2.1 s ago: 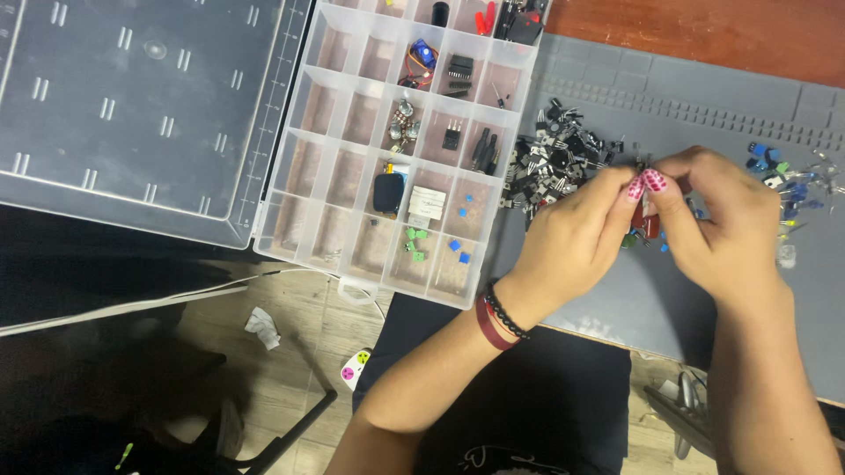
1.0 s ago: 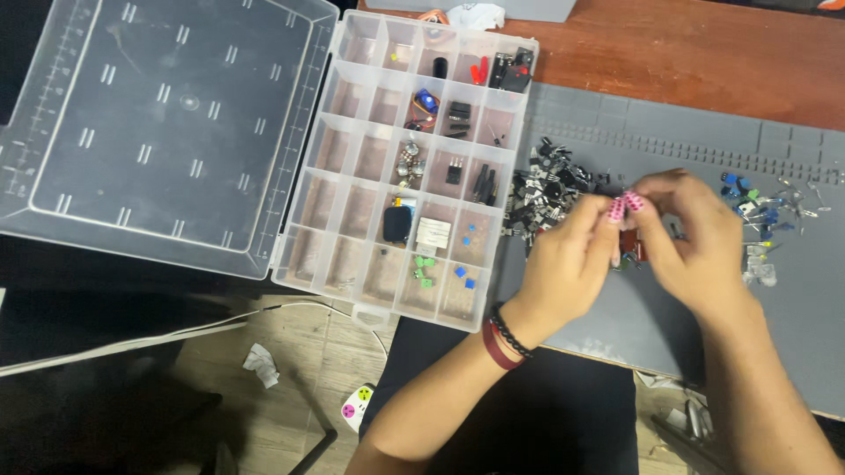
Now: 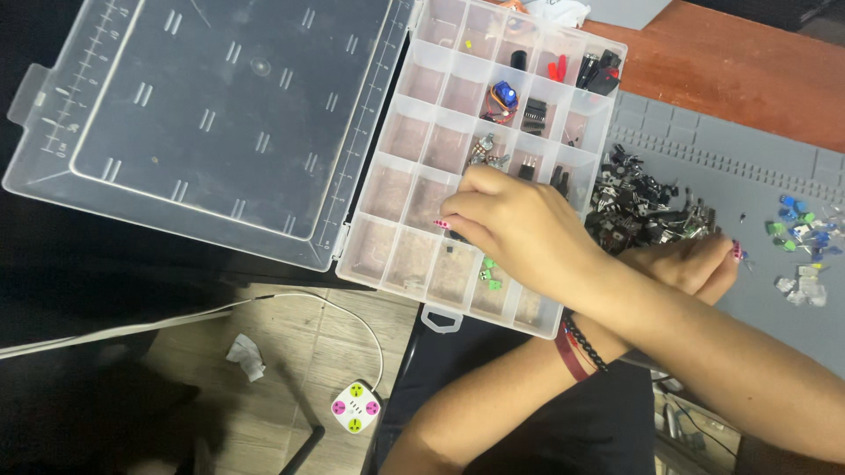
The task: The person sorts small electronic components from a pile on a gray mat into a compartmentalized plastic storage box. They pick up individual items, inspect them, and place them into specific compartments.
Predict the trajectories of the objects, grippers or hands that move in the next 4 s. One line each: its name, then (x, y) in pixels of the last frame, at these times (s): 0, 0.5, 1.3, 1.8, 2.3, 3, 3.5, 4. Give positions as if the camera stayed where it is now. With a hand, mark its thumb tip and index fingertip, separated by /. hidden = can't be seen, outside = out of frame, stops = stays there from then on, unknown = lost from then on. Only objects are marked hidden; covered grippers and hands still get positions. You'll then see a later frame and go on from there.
small clear LED: (437, 222) (424, 190) stops
clear plastic connector: (807, 290) (807, 290) hidden hidden (781, 283) (805, 281) (780, 341) (749, 417)
left hand: (727, 259)/(709, 277) (695, 277)/(693, 269) (735, 265)/(731, 267) (731, 258)/(726, 262) (737, 256)/(729, 269) (731, 265)/(726, 270) (739, 267)/(733, 270) (734, 261)/(727, 266)
right hand: (451, 230)/(453, 224) (510, 222)/(497, 199) (792, 287)/(817, 267) (812, 298)/(843, 286) (805, 297)/(830, 296) (841, 295)/outside unknown

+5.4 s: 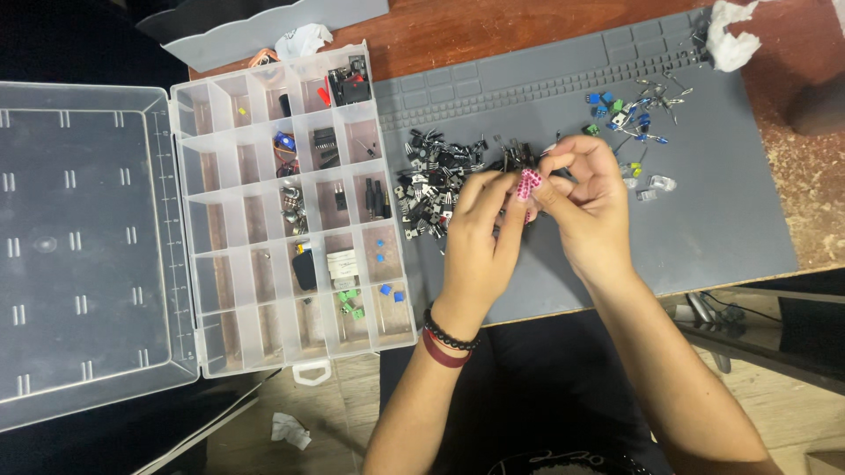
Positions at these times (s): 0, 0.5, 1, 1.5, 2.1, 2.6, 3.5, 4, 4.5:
clear plastic connector: (535, 182) (521, 188) (530, 193) (530, 191) (511, 178) (512, 199) (515, 200) (528, 201) (533, 183)
left hand: (524, 200)/(530, 186) (506, 194)/(504, 203) (516, 195)/(510, 190) (516, 198)/(534, 174) (498, 190)/(510, 172) (499, 195)/(519, 197) (498, 194)/(514, 201) (524, 203)/(536, 199) (501, 196)/(524, 192)
right hand: (535, 181)/(554, 158) (542, 191)/(524, 191) (545, 189)/(525, 226) (546, 189)/(519, 214) (553, 196)/(519, 211) (506, 224)/(516, 173) (506, 221)/(519, 188) (522, 217)/(515, 178) (547, 197)/(552, 184)

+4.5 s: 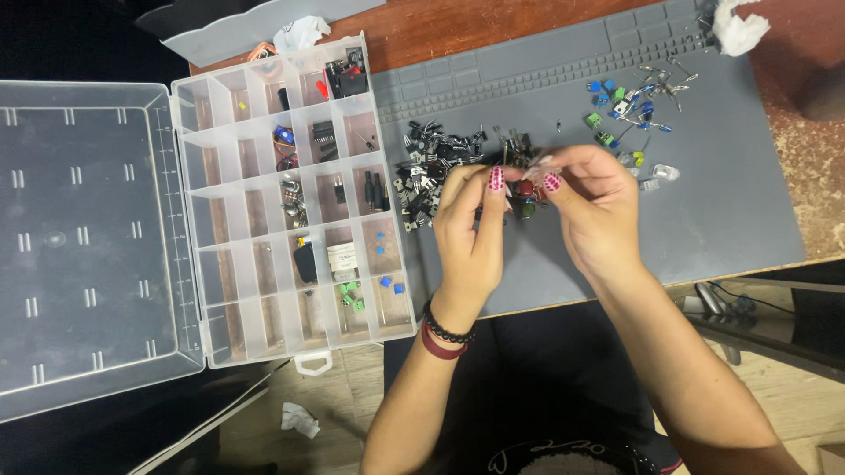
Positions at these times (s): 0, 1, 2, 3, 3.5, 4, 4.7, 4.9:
clear plastic connector: (532, 173) (521, 183) (535, 176) (521, 187) (516, 178) (514, 194) (527, 183) (528, 185)
left hand: (497, 186)/(521, 182) (505, 192)/(518, 196) (519, 191)/(530, 163) (511, 189)/(498, 171) (501, 184)/(512, 172) (495, 188)/(491, 163) (515, 193)/(531, 171) (523, 195)/(532, 171)
right hand: (546, 187)/(551, 174) (534, 186)/(531, 192) (527, 186)/(564, 157) (505, 203)/(515, 179) (534, 179)/(533, 163) (532, 203)/(525, 193) (520, 191)/(537, 178) (514, 196)/(533, 180)

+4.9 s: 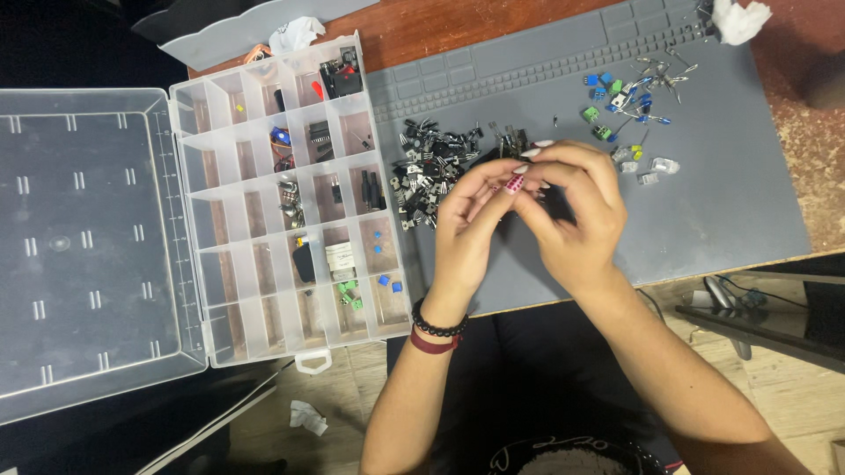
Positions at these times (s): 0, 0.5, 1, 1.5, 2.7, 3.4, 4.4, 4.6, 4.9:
clear plastic connector: (522, 181) (508, 186) (523, 174) (513, 175) (532, 180) (275, 330) stops
left hand: (517, 191)/(526, 167) (498, 181)/(519, 186) (515, 187)/(521, 178) (502, 181)/(525, 195) (468, 195)/(482, 204) (471, 192)/(476, 215) (453, 207)/(489, 202) (506, 203)/(504, 186) (468, 193)/(473, 179)
right hand: (507, 192)/(526, 176) (490, 204)/(508, 169) (509, 190)/(526, 162) (510, 195)/(511, 162) (504, 204)/(525, 188) (243, 371)/(242, 364) (269, 336)/(274, 326) (435, 242)/(438, 244) (638, 167)/(651, 163)

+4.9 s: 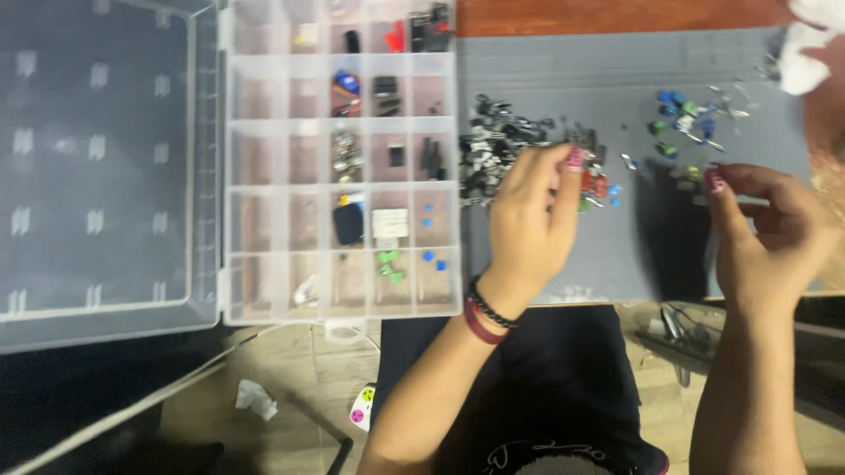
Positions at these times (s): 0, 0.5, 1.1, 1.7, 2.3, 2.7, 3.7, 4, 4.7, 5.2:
clear plastic connector: (711, 196) (706, 200) (694, 162) (605, 169) (564, 196) (601, 175) (590, 167) stops
left hand: (575, 174)/(578, 161) (586, 173)/(595, 162) (589, 172)/(603, 150) (623, 180)/(642, 145) (580, 178)/(573, 212) (596, 161)/(623, 170) (607, 182)/(606, 158) (591, 165)/(607, 142) (598, 168)/(618, 150) (589, 163)/(601, 185)
right hand: (714, 184)/(726, 183) (710, 212)/(726, 194) (713, 164)/(741, 162) (614, 165)/(625, 146) (578, 211)/(582, 185) (602, 184)/(629, 157) (597, 178)/(637, 144) (589, 182)/(619, 142) (616, 168)/(635, 162) (605, 179)/(620, 158)

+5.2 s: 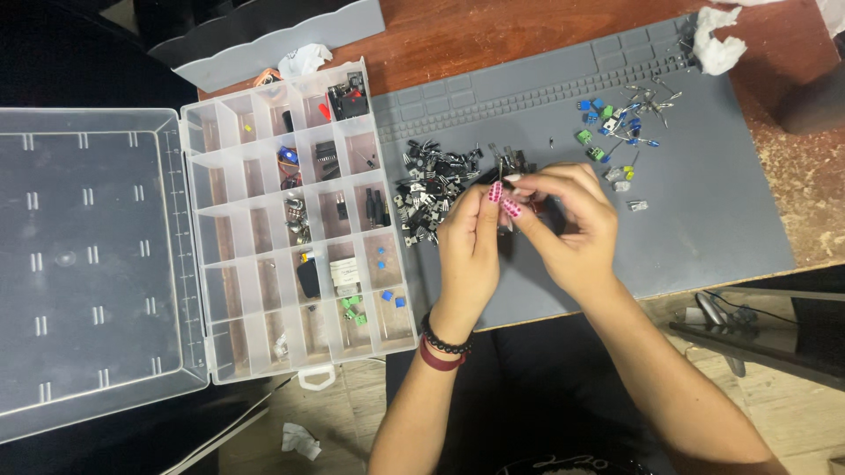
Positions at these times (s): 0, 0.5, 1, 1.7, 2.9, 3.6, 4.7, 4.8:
clear plastic connector: (508, 193) (496, 200) (497, 182) (505, 183) (484, 185) (501, 192) (500, 202) (493, 199)
left hand: (492, 197)/(513, 213) (490, 196)/(508, 232) (488, 194)/(507, 216) (481, 198)/(493, 189) (472, 195)/(484, 187) (495, 204)/(499, 191) (490, 204)/(507, 203) (482, 202)/(509, 210)
right hand: (507, 210)/(517, 188) (502, 227)/(494, 199) (514, 208)/(502, 194) (525, 198)/(518, 186) (532, 187)/(523, 204) (505, 208)/(506, 191) (500, 222)/(497, 197) (506, 212)/(501, 193)

